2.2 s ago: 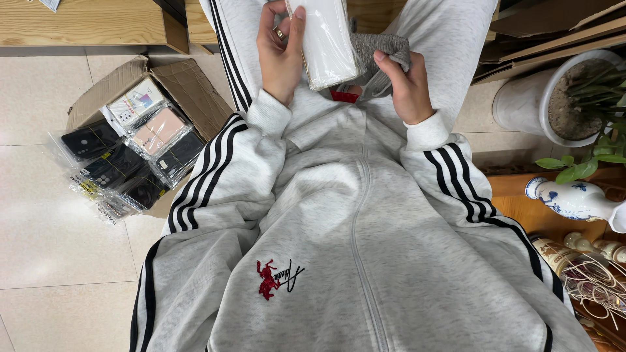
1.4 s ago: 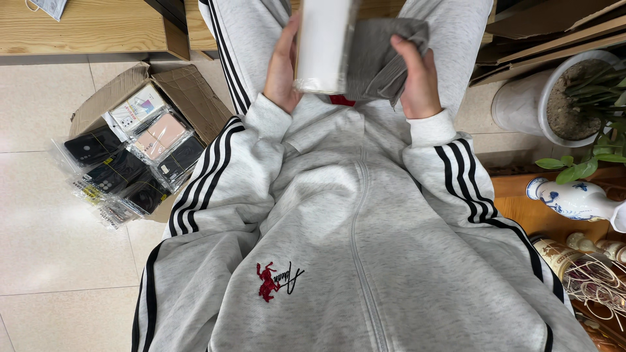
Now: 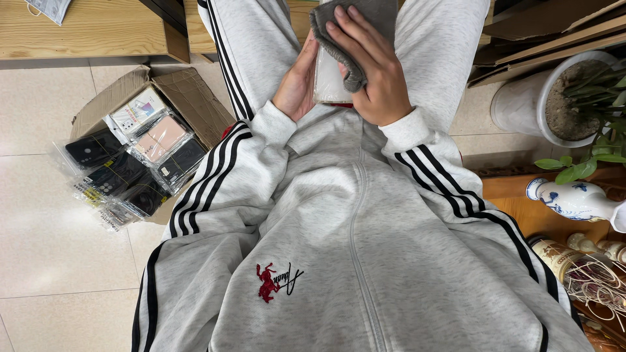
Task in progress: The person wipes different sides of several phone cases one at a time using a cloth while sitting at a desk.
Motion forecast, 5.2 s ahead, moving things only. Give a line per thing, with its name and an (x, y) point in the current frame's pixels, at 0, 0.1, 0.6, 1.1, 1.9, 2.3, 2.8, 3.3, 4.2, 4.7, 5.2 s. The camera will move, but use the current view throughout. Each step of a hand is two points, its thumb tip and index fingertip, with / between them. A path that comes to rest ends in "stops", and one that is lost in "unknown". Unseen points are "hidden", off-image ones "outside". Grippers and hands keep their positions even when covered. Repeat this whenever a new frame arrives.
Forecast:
clear phone case with white SM A71 insert: (335, 54) (333, 54) (325, 41) (321, 38) (310, 36) (327, 46) (343, 51) (338, 49) (312, 39) (298, 37) (296, 34)
gray cleaning cloth: (354, 34) (352, 37) (344, 54) (343, 64) (376, 59) (406, 34) (397, 38) (390, 42) (365, 61) (358, 73) (362, 75)
left hand: (315, 39)/(328, 16) (311, 37)/(332, 21) (292, 25)/(338, 23) (287, 24)/(336, 20) (275, 23)/(325, 8) (319, 34)/(323, 15) (344, 47)/(333, 27) (338, 43)/(329, 26) (307, 25)/(295, 7) (291, 19)/(277, 3) (284, 18)/(270, 4)
right hand: (342, 59)/(328, 25) (341, 64)/(325, 29) (329, 90)/(312, 60) (330, 102)/(311, 88) (396, 64)/(396, 49) (438, 32)/(436, 15) (410, 44)/(411, 24) (396, 37)/(395, 22) (370, 52)/(370, 44) (367, 59)/(369, 60) (379, 55)/(381, 49)

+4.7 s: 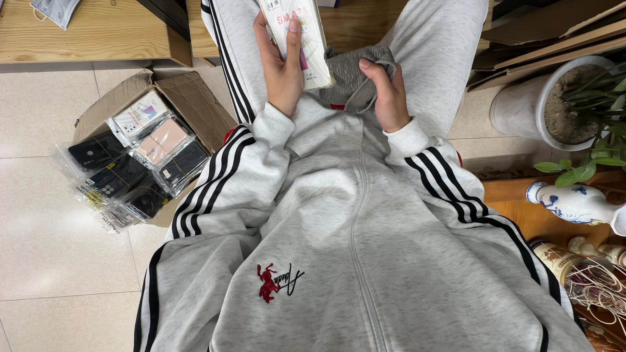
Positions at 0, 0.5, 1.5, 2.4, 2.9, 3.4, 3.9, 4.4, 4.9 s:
clear phone case with white SM A71 insert: (298, 41) (296, 39) hidden (343, 51) (315, 39) (306, 38) (332, 38) (348, 46) (333, 44)
gray cleaning cloth: (358, 76) (361, 78) (339, 50) (389, 37) (353, 52) (343, 62) (363, 56) (412, 30) (341, 38)
left hand: (292, 24)/(278, 9) (285, 23)/(272, 10) (326, 65)/(336, 38) (339, 55)/(328, 24) (316, 36)/(288, 4) (304, 29)/(272, 0) (306, 30)/(319, 15) (322, 40)/(340, 29) (307, 35)/(316, 16)
right hand: (366, 62)/(368, 64) (378, 59)/(380, 54) (342, 48)/(321, 13) (391, 14)/(391, 1) (358, 34)/(359, 30) (341, 48)/(333, 40) (366, 37)/(360, 29) (425, 11)/(426, 3) (351, 62)/(328, 26)

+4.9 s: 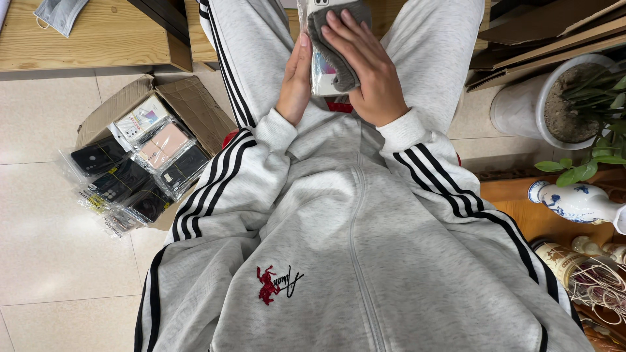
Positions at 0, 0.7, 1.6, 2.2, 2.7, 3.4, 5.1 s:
clear phone case with white SM A71 insert: (331, 47) (307, 39) (332, 50) (313, 45) (307, 39) outside hidden
gray cleaning cloth: (338, 41) (329, 86) (391, 46) (364, 62) (366, 76) (470, 26) outside
left hand: (305, 38)/(314, 19) (271, 29)/(329, 17) (329, 46)/(325, 32) (314, 35)/(304, 17) (303, 28)/(291, 11) (289, 32)/(305, 26) (303, 38)/(317, 40)
right hand: (349, 65)/(325, 29) (339, 103)/(313, 85) (405, 44)/(404, 38) (368, 56)/(365, 75) (347, 70)/(345, 56) outside outside

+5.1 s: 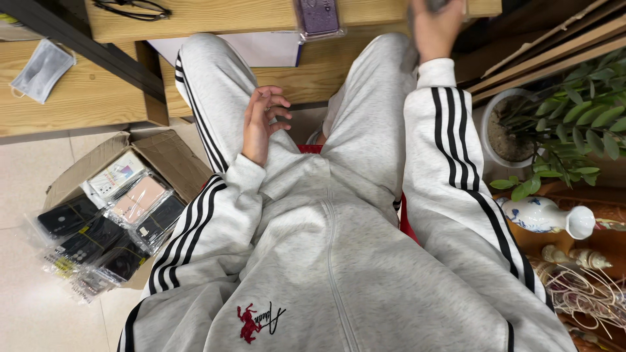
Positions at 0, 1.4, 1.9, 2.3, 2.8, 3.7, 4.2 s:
gray cleaning cloth: (423, 20) (339, 85) (377, 80) (377, 64) (313, 87) (293, 94) (285, 113)
purple glitter phone case in plastic bag: (319, 18) (301, 39) (269, 80) (279, 85) (292, 89) (291, 85) (272, 79)
left hand: (267, 93)/(280, 93) (260, 88)/(281, 73) (259, 87)/(270, 76) (269, 92)/(281, 81) (287, 98)/(296, 90) (284, 121)/(289, 101) (257, 92)/(288, 87)
right hand: outside (329, 45)/(336, 40) (397, 49)/(390, 45) (387, 58)/(382, 50) (308, 98)/(318, 68) (281, 119)/(282, 85) (283, 142)/(272, 113)

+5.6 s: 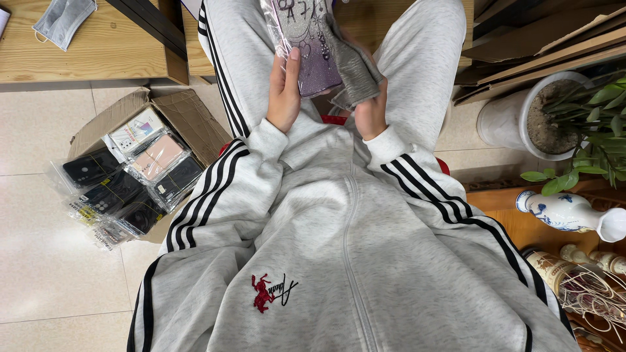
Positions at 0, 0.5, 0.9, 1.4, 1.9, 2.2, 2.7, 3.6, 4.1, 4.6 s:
gray cleaning cloth: (352, 66) (354, 65) (376, 52) (386, 48) (369, 54) (355, 63) (349, 68) (366, 61) (390, 45) (359, 62)
purple glitter phone case in plastic bag: (307, 47) (315, 52) (334, 55) (341, 59) (327, 52) (312, 47) (304, 42) (311, 51) (334, 66) (315, 58)
left hand: (294, 54)/(304, 45) (304, 57)/(311, 43) (321, 70)/(330, 63) (329, 75)/(339, 64) (315, 63)/(325, 55) (301, 54)/(311, 50) (268, 48)/(293, 36) (299, 49)/(288, 34) (328, 65)/(309, 51) (311, 52)/(289, 48)
right hand: (347, 64)/(344, 33) (356, 68)/(364, 53) (376, 58)/(387, 45) (386, 55)/(398, 43) (371, 61)/(378, 49) (359, 68)/(360, 53) (356, 69)/(365, 60) (370, 59)/(369, 44) (395, 53)/(394, 38) (363, 71)/(367, 59)

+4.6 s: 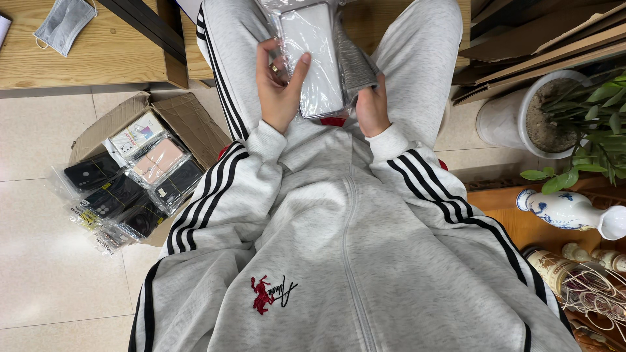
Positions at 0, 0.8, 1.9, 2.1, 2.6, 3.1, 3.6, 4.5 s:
gray cleaning cloth: (356, 64) (342, 82) (321, 92) (328, 87) (381, 48) (400, 40) (336, 52) (318, 79)
purple glitter phone case in plastic bag: (312, 61) (284, 50) (307, 52) (303, 52) (308, 45) (346, 61) (330, 55) (290, 37)
left hand: (307, 55)/(285, 51) (274, 45)/(259, 46) (266, 63)/(303, 49) (274, 62)/(299, 31) (315, 65)/(294, 30) (326, 71)/(329, 47) (307, 61)/(318, 42) (257, 48)/(265, 32)
right hand: (360, 73)/(364, 61) (350, 81)/(359, 74) (327, 99)/(304, 62) (332, 81)/(319, 56) (403, 54)/(406, 40) (407, 59)/(421, 44) (331, 75)/(323, 39) (332, 118)/(292, 89)

